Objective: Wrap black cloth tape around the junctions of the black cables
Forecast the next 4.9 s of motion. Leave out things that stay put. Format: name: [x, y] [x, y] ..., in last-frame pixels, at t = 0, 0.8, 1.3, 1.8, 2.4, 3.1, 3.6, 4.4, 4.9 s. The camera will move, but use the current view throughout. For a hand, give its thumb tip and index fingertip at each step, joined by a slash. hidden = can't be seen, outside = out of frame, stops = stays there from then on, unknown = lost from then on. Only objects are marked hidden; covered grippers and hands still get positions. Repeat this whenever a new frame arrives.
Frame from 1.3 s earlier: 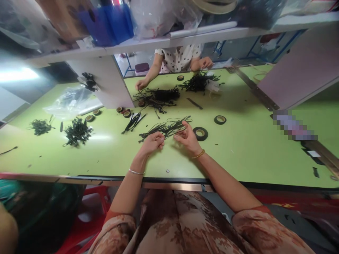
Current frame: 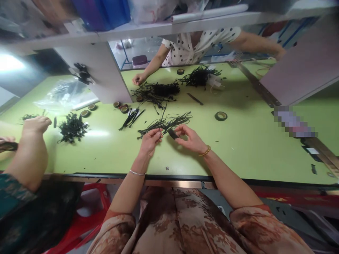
thin black looped cable: [162, 121] [165, 132] [167, 133] [166, 133] [169, 135] [171, 135] [171, 135] [176, 132] [182, 145]
left hand: [163, 133]/[161, 130] [167, 136]/[164, 136] [169, 138]/[166, 136] [168, 137]/[161, 133] [168, 137]/[162, 134] [171, 141]/[166, 134] [172, 140]/[169, 137] [171, 139]/[166, 140] [173, 145]/[173, 148]
right hand: [176, 139]/[174, 132] [171, 142]/[171, 136] [171, 140]/[171, 135] [170, 141]/[170, 136] [170, 138]/[171, 134] [171, 137]/[173, 134] [172, 137]/[173, 134] [178, 131]/[172, 128] [192, 121]/[177, 126]

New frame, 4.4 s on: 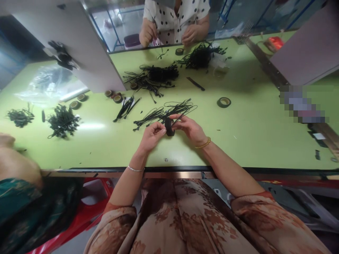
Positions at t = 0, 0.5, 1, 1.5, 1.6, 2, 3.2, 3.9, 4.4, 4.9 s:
large black cloth tape roll: [169, 127] [176, 125] [175, 129] [173, 134] [173, 135] [169, 136] [171, 130] stops
thin black looped cable: [174, 122] [182, 136] [164, 126] [166, 125] [166, 127] [166, 130] [167, 125] [166, 125] [166, 125] [177, 122]
left hand: [169, 131]/[164, 132] [172, 136]/[172, 140] [164, 132]/[164, 130] [164, 125]/[163, 129] [167, 128]/[164, 131] [163, 132]/[163, 131] [168, 128]/[164, 128] [165, 128]/[164, 130] [164, 127]/[165, 129] [170, 130]/[165, 132]
right hand: [177, 121]/[170, 118] [193, 109]/[176, 115] [179, 138]/[177, 119] [172, 136]/[175, 127] [173, 137]/[175, 129] [172, 139]/[175, 135] [168, 133]/[165, 126] [168, 133]/[164, 123] [167, 133]/[164, 123] [172, 132]/[165, 120]

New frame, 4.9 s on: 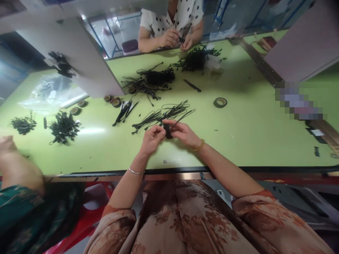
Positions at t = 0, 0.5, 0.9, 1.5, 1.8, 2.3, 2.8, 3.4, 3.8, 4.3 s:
large black cloth tape roll: [167, 131] [174, 124] [174, 125] [174, 131] [173, 133] [172, 132] [171, 129] [170, 126] [172, 123] [174, 128]
thin black looped cable: [174, 124] [181, 134] [180, 136] [162, 130] [162, 130] [164, 131] [164, 125] [176, 126] [176, 133] [175, 139]
left hand: [167, 132]/[163, 134] [170, 136]/[167, 137] [166, 135]/[167, 137] [161, 134]/[163, 130] [161, 134]/[161, 129] [163, 133]/[164, 133] [163, 129]/[161, 136] [168, 135]/[166, 139] [169, 135]/[167, 138] [170, 141]/[164, 147]
right hand: [169, 134]/[162, 122] [188, 114]/[172, 112] [180, 129]/[172, 113] [167, 136]/[168, 127] [165, 137]/[168, 131] [169, 132]/[167, 130] [166, 135]/[165, 125] [178, 117]/[174, 120] [180, 121]/[182, 117] [180, 128]/[179, 118]

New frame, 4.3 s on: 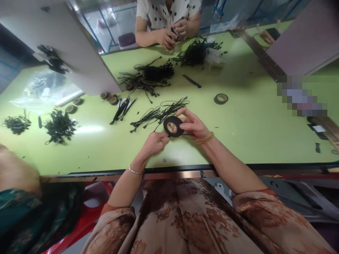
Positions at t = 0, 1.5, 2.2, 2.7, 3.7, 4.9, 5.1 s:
large black cloth tape roll: [173, 126] [170, 133] [169, 130] [170, 125] [171, 131] [170, 129] [172, 127]
thin black looped cable: [175, 137] [172, 126] [163, 137] [176, 136] [160, 129] [179, 131] [181, 132]
left hand: [169, 139]/[163, 146] [165, 130]/[161, 132] [171, 138]/[166, 138] [170, 138]/[165, 140] [163, 131]/[161, 132] [169, 137]/[168, 141] [172, 139]/[169, 144]
right hand: [180, 126]/[179, 116] [166, 132]/[163, 129] [169, 130]/[166, 121] [171, 128]/[171, 117] [174, 136]/[168, 126] [178, 111]/[170, 121] [182, 110]/[178, 119]

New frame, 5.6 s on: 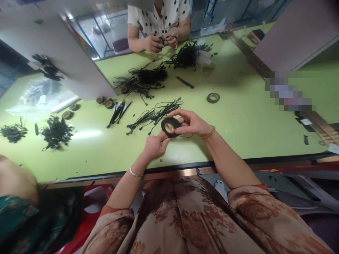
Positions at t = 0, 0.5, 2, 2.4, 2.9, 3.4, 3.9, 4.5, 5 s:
large black cloth tape roll: [171, 127] [170, 127] [168, 130] [168, 131] [165, 129] [168, 127] [170, 124] [170, 128] [167, 132]
thin black looped cable: [174, 138] [161, 131] [160, 136] [157, 130] [163, 123] [171, 136] [170, 136] [160, 130] [159, 129]
left hand: [167, 139]/[166, 140] [160, 133]/[162, 133] [162, 136]/[161, 134] [159, 128]/[155, 133] [158, 132]/[158, 136] [166, 140]/[166, 142] [167, 139]/[164, 143] [159, 133]/[161, 134] [155, 131]/[157, 134]
right hand: [175, 132]/[169, 118] [170, 133]/[164, 119] [169, 137]/[165, 125] [165, 138]/[169, 131] [169, 117]/[162, 120] unknown

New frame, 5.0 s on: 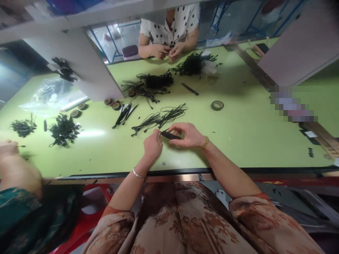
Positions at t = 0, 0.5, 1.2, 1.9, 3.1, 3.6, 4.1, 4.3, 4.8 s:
large black cloth tape roll: [172, 135] [169, 134] [169, 135] [174, 129] [170, 133] [169, 136] [171, 131] [174, 128] [176, 130]
thin black looped cable: [164, 131] [160, 125] [176, 135] [177, 141] [159, 130] [165, 128] [175, 137] [177, 139] [165, 134]
left hand: [159, 134]/[161, 137] [162, 129]/[157, 135] [167, 141]/[167, 143] [170, 142]/[166, 146] [160, 131]/[157, 134] [161, 133]/[161, 138] [168, 141]/[166, 144] [171, 143]/[167, 146] [164, 135]/[165, 136]
right hand: [169, 142]/[168, 134] [170, 143]/[170, 135] [181, 118]/[166, 126] [178, 131]/[178, 122] [169, 141]/[171, 131] [170, 133]/[168, 130] [175, 127]/[172, 125] [179, 127]/[180, 122] [178, 136]/[178, 124]

